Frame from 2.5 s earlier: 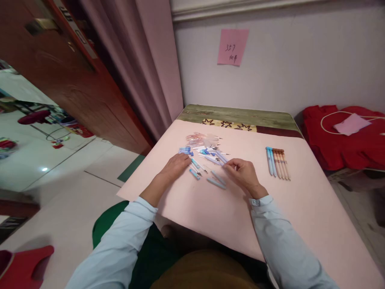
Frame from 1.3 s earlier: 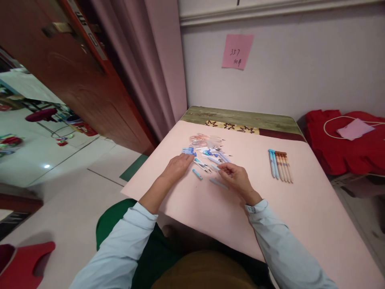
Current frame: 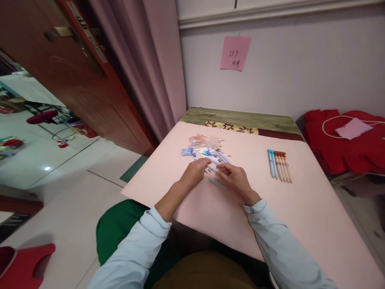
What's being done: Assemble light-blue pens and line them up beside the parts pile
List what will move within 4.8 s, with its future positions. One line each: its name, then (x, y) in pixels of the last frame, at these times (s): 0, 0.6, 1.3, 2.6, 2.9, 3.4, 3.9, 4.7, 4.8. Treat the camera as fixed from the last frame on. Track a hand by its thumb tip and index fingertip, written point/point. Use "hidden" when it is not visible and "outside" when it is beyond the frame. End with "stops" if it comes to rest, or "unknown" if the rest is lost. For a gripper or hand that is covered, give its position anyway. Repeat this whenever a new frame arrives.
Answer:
short light-blue pen cap: (197, 175) (197, 174) hidden (192, 165) (194, 166) stops
left hand: (205, 166)/(212, 165) (190, 172)/(191, 171) (197, 174)/(194, 169) (191, 166)/(190, 163) (192, 168)/(191, 165) stops
right hand: (219, 173)/(217, 168) (227, 175)/(226, 175) (226, 174)/(225, 173) (211, 168)/(213, 170) (212, 164)/(213, 165) (210, 165)/(212, 164) stops

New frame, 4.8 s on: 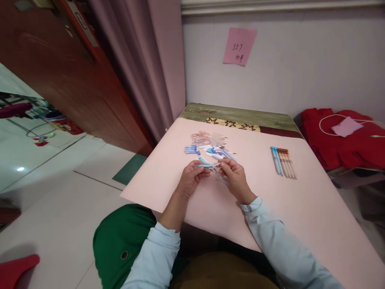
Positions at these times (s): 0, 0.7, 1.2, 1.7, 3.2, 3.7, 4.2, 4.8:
short light-blue pen cap: (205, 165) (204, 166) (194, 162) (198, 163) (205, 168) (199, 164) stops
left hand: (205, 167)/(203, 164) (201, 166)/(200, 163) (189, 162)/(191, 158) (197, 165)/(196, 162) (205, 169)/(204, 166) (200, 165)/(198, 162) (197, 163)/(198, 160) (197, 163)/(198, 162)
right hand: (222, 163)/(219, 162) (216, 168)/(216, 163) (231, 162)/(230, 163) (225, 171)/(223, 170) (216, 173)/(214, 169) (225, 166)/(224, 165) (228, 169)/(226, 169) (230, 170)/(228, 170)

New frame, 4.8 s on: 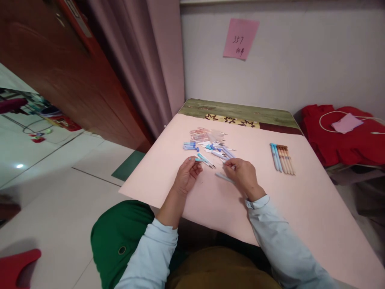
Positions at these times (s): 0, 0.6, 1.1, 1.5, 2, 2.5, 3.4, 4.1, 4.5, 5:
short light-blue pen cap: (198, 160) (199, 160) (201, 162) (203, 164) (205, 165) (196, 158) (200, 165) (199, 164) (199, 164) (206, 170)
left hand: (195, 159)/(196, 159) (196, 159)/(196, 159) (200, 161)/(199, 160) (203, 163)/(202, 163) (204, 164)/(203, 163) (194, 159)/(197, 160) (198, 165)/(201, 161) (196, 164)/(198, 161) (200, 168)/(199, 163) (209, 174)/(207, 169)
right hand: (228, 166)/(226, 166) (225, 172)/(224, 175) (223, 165)/(223, 166) (213, 170)/(214, 170) (213, 170)/(216, 167) (228, 157)/(225, 161) (223, 164)/(221, 163) (226, 164)/(223, 164) (226, 163)/(224, 164) (220, 163)/(220, 161)

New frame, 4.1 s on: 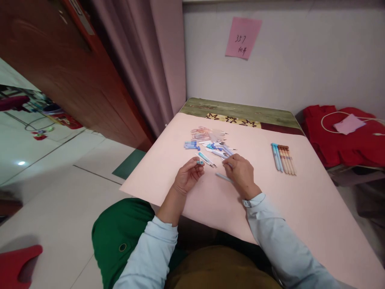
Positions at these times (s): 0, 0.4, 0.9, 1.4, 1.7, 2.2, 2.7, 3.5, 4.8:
short light-blue pen cap: (200, 163) (200, 163) (207, 169) (211, 167) (211, 167) (212, 169) (210, 169) (200, 160) (192, 160)
light-blue pen barrel: (223, 177) (223, 177) (223, 177) (223, 177) (223, 177) (223, 177) (223, 177) (223, 177) (233, 167)
left hand: (197, 163)/(199, 160) (201, 167)/(200, 162) (210, 173)/(208, 168) (211, 173)/(211, 166) (211, 172)/(210, 167) (212, 173)/(210, 169) (211, 173)/(211, 169) (200, 163)/(200, 159) (190, 158)/(191, 156)
right hand: (227, 164)/(224, 164) (226, 162)/(225, 163) (221, 162)/(221, 160) (219, 165)/(219, 161) (219, 164)/(218, 165) (217, 168)/(218, 167) (217, 171)/(217, 169) (227, 166)/(227, 169) (234, 174)/(235, 173)

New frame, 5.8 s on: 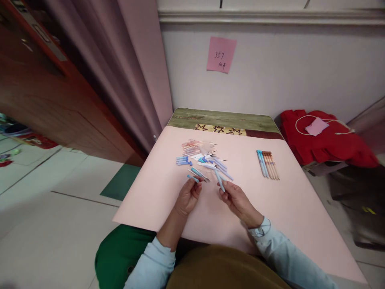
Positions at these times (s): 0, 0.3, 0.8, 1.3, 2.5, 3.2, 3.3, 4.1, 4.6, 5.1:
light-blue pen barrel: (220, 181) (210, 185) (202, 185) (196, 182) (200, 184) (201, 185) (201, 186) (204, 185) (209, 190) (212, 189)
white pen refill: (202, 176) (202, 176) (202, 176) (202, 177) (204, 159) (202, 167) (202, 168) hidden hidden hidden
right hand: (224, 181)/(219, 187) (213, 183)/(209, 188) (207, 181)/(206, 190) (208, 177)/(208, 179) (202, 162)/(204, 167) (201, 167)/(198, 166) (202, 165)/(199, 162) (204, 178)/(206, 182) (210, 191)/(208, 190) (210, 189)/(209, 187)

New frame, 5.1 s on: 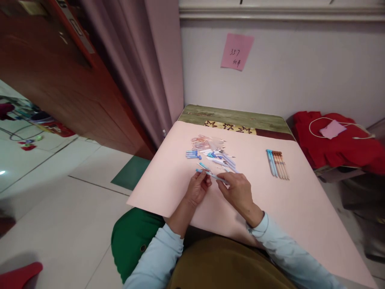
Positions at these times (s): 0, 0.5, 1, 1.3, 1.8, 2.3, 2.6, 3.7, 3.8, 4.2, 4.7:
light-blue pen barrel: (221, 180) (219, 180) (216, 177) (217, 179) (215, 178) (219, 181) (215, 182) (219, 184) (220, 184) (219, 188) (217, 185)
left hand: (206, 172)/(208, 171) (209, 173)/(209, 173) (210, 174)/(210, 173) (211, 175)/(210, 173) (211, 175)/(211, 174) (211, 177)/(211, 174) (211, 177)/(212, 175) (211, 175)/(211, 174) (212, 175)/(212, 175) stops
right hand: (219, 180)/(218, 178) (217, 179)/(216, 179) (217, 176)/(218, 180) (215, 181)/(218, 173) (216, 178)/(219, 183) (216, 182)/(220, 182) (217, 179)/(216, 191) (217, 185)/(219, 185) (218, 185)/(220, 186) (218, 182)/(215, 190) (216, 186)/(217, 191)

